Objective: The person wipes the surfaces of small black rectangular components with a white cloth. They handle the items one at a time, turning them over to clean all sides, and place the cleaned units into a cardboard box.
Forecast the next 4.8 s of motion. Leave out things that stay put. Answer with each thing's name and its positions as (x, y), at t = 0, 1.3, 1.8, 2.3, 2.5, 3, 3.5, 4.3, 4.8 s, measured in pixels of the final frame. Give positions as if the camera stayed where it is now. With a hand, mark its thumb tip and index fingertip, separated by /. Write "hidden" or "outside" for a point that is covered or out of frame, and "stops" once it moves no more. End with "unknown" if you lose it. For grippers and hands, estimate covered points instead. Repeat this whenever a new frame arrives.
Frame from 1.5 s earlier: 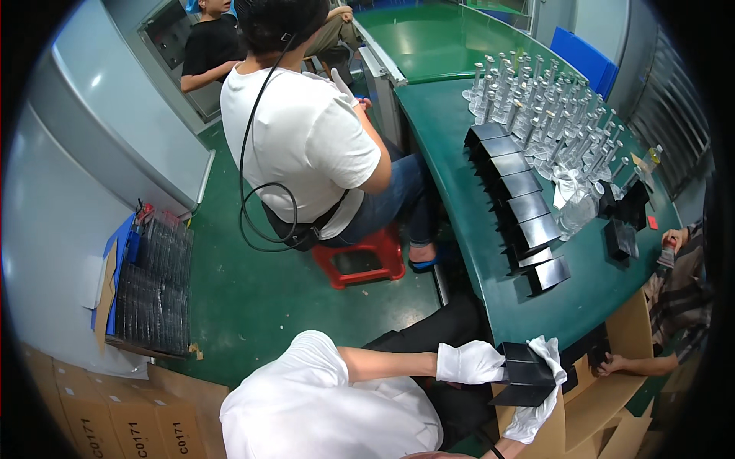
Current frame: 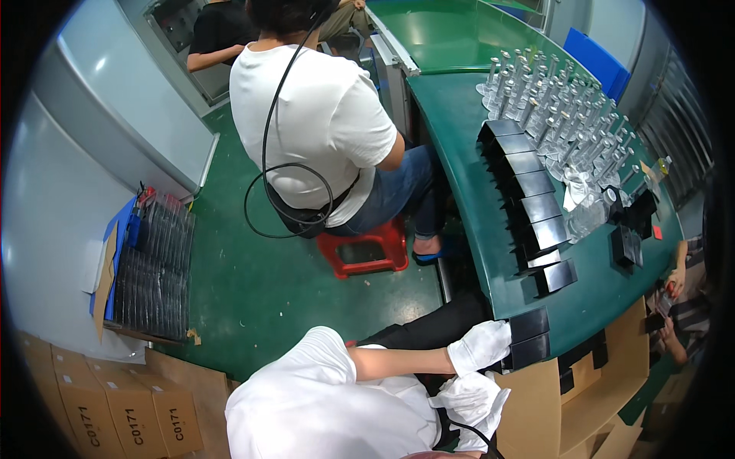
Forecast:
white cloth: (471, 398) (540, 316) (497, 360) (551, 352) (550, 353) (549, 354) (561, 354) (475, 365) (504, 370)
black rectangular component: (528, 325) (516, 328) (511, 297) (522, 287) stops
black rectangular component: (529, 351) hidden (486, 315) (486, 315) (486, 315) (498, 328) (513, 347) (560, 342) (549, 310)
left hand: (509, 346)/(511, 335) (500, 357)/(493, 370) (498, 316)/(495, 314) (493, 308)/(497, 313) (504, 344)/(509, 343) (512, 357)/(512, 359) (515, 379)/(503, 375) (505, 375)/(505, 373) (490, 321)/(486, 310)
right hand: (510, 392)/(483, 375) (493, 333)/(549, 315) (535, 379)/(530, 356) (569, 356)/(575, 341) (567, 355)/(570, 341) (574, 366)/(569, 353) (564, 352)/(573, 336) (483, 393)/(477, 379) (532, 377)/(513, 360)

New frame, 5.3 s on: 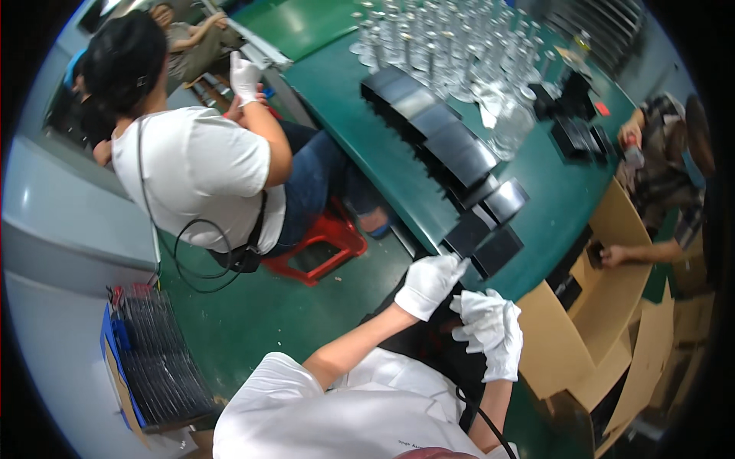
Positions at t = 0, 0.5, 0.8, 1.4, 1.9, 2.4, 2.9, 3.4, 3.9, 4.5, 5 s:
white cloth: (482, 317) (497, 308) (535, 279) (531, 242) (526, 241) (519, 241) (509, 237) (509, 232) (522, 263) stops
black rectangular component: (466, 235) (466, 239) (479, 224) (492, 186) (488, 169) stops
black rectangular component: (496, 250) (496, 250) (496, 250) (516, 213) (505, 202) (506, 203) (497, 189) stops
black rectangular component: hidden hidden hidden hidden hidden (570, 138) (570, 138) (570, 138) (570, 138) (565, 125) (539, 138)
left hand: (467, 264)/(457, 268) (467, 267)/(455, 270) (477, 259)/(459, 262) (489, 219)/(481, 217) (487, 216)/(479, 215) (479, 208)/(475, 199) (472, 200)/(468, 189) (456, 207)/(446, 180) (570, 227)/(575, 212) (557, 129)/(567, 132) (541, 122)/(553, 116)
right hand: (512, 304)/(494, 295) (530, 293)/(513, 280) (571, 270)/(563, 257) (536, 222)/(541, 208) (538, 220)/(535, 209) (530, 224)/(530, 214) (522, 219)/(516, 211) (504, 222)/(505, 212) (527, 251)/(541, 243) (517, 253)/(518, 254) (517, 251)/(519, 253)

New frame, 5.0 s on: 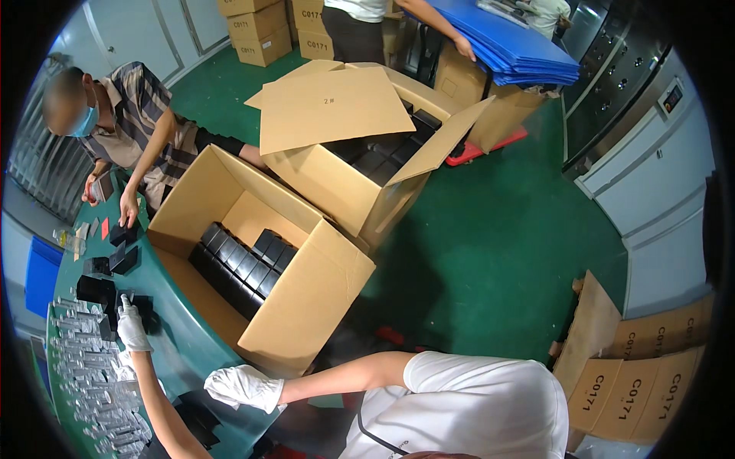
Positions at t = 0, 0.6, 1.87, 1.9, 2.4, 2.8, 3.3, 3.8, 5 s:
white cloth: (230, 386) (229, 384) (235, 384) (236, 390) (235, 386) (236, 383) (238, 375) (242, 375) (183, 361)
black rectangular component: (144, 310) (163, 320) (179, 344) (179, 344) (179, 344) (179, 344) (179, 344) (179, 344) hidden
black rectangular component: (124, 259) (124, 259) (133, 326) (133, 333) (139, 328) (142, 326) (142, 321) (174, 356) (217, 356)
left hand: (130, 311)/(122, 296) (149, 329)/(141, 316) (142, 332)/(151, 337) (136, 333)/(147, 340) (134, 332)/(142, 337) (143, 332)/(154, 331) (144, 325)/(152, 326) (194, 362)/(196, 366) (229, 367)/(228, 370)
right hand: (217, 393)/(220, 387) (217, 393)/(216, 384) (225, 390)/(221, 382) (226, 392)/(221, 384) (224, 385)/(222, 378) (227, 380)/(225, 374) (230, 371)/(231, 366) (231, 371)/(227, 363) (192, 375)/(174, 364)

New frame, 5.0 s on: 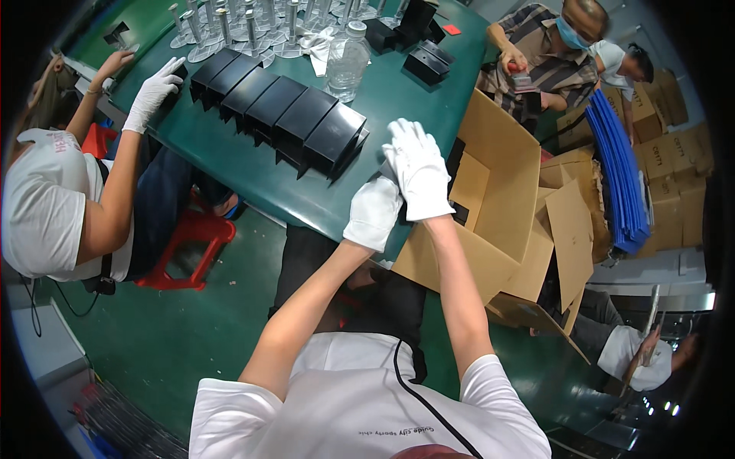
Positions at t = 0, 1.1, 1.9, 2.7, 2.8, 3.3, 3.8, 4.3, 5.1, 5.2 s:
white cloth: (408, 143) (432, 166) (445, 222) (351, 289) (352, 294) (369, 293) (361, 176) (348, 299) (458, 211) (425, 194)
black rectangular component: hidden (400, 167) (420, 261) (388, 242) (401, 224) (394, 212) (394, 212) (394, 212) (407, 216) (404, 223)
black rectangular component: (389, 172) (374, 153) (390, 223) (371, 210) (360, 190) (349, 183) (332, 221) (353, 189) (295, 117) (295, 117)
left hand: (399, 195)/(393, 192) (370, 179)/(360, 190) (378, 252)/(375, 241) (359, 247)/(365, 235) (369, 234)/(374, 222) (344, 198)/(331, 223) (313, 235)/(319, 257) (344, 200)/(350, 221) (407, 248)/(405, 253) (409, 248)/(403, 255)
right hand: (388, 152)/(397, 129) (403, 185)/(434, 156) (441, 227)/(424, 206) (339, 289)/(335, 277) (352, 284)/(345, 267) (387, 275)/(368, 277) (342, 214)/(346, 185) (374, 292)/(359, 281) (466, 222)/(458, 199) (424, 210)/(428, 185)

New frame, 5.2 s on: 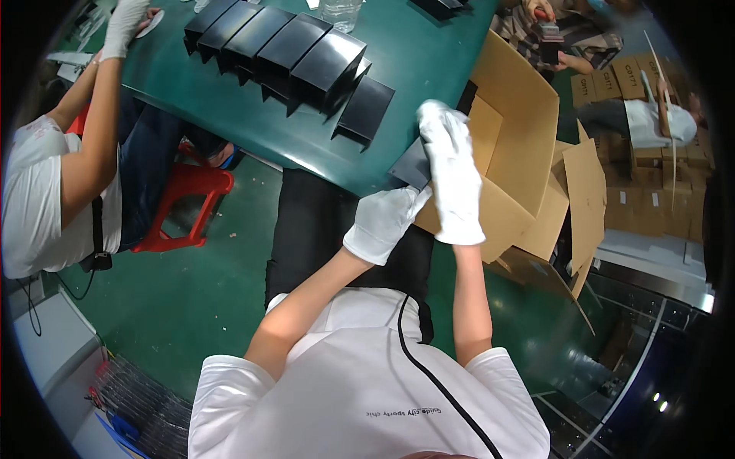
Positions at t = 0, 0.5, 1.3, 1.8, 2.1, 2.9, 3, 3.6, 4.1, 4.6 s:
white cloth: (440, 132) (393, 175) (412, 192) (387, 158) (377, 148) (391, 148) (383, 148) (389, 147) (390, 143) (383, 139)
black rectangular component: (416, 164) (431, 146) (370, 97) (328, 65) (315, 59) stops
black rectangular component: (436, 2) (436, 2) (436, 2) (436, 2) (436, 2) (436, 2) outside (408, 15) (380, 76) (386, 53)
black rectangular component: outside outside outside outside outside outside outside outside (408, 53) (431, 72)
left hand: (420, 195)/(413, 202) (413, 195)/(412, 185) (362, 112)/(370, 112) (319, 75)/(329, 73) (302, 71)/(316, 72) (455, 44)/(459, 22) (462, 28)/(466, 0) (438, 0)/outside (391, 77)/(413, 57) (375, 63)/(410, 31)
right hand: (439, 150)/(444, 123) (390, 214)/(374, 199) (451, 188)/(427, 179) (433, 133)/(408, 128) (400, 137)/(401, 120) (383, 148)/(411, 129) (372, 154)/(404, 133) (356, 156)/(399, 130) (393, 142)/(406, 128) (408, 132)/(407, 126)

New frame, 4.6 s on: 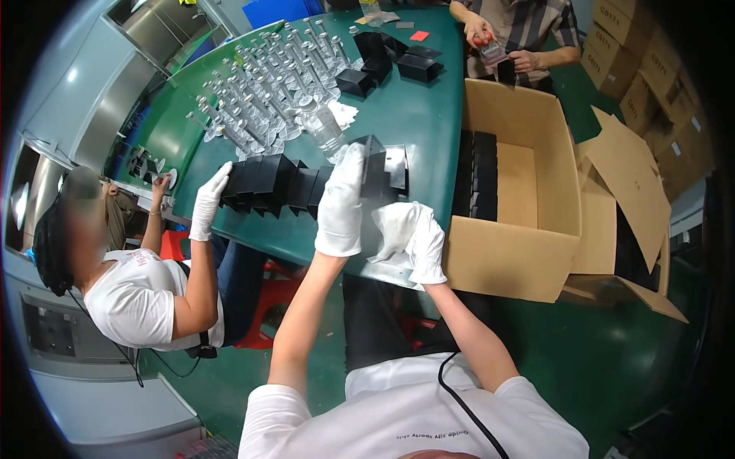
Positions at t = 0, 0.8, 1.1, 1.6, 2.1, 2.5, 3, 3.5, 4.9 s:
white cloth: (399, 229) (411, 230) (415, 238) (396, 218) (373, 207) (415, 279) (407, 229) (463, 221) (414, 314)
black rectangular component: (370, 164) (377, 158) (373, 166) (364, 222) (369, 219) (373, 217) (366, 230) (399, 243) (375, 226)
black rectangular component: (395, 168) (398, 163) (402, 166) (401, 187) (400, 208) (399, 226) (385, 228) (419, 260) (398, 236)
left hand: (357, 181)/(361, 149) (391, 192)/(406, 201) (385, 190)/(386, 198) (383, 251)/(379, 252) (381, 248)/(376, 238) (381, 248)/(378, 253) (391, 267)/(386, 252) (385, 267)/(389, 255) (386, 255)/(379, 255)
right hand: (414, 217)/(415, 211) (411, 220)/(428, 207) (433, 220)/(442, 209) (384, 250)/(379, 222) (339, 240)/(337, 217) (411, 288)/(402, 270) (391, 267)/(392, 237) (471, 238)/(454, 226) (415, 326)/(401, 297)

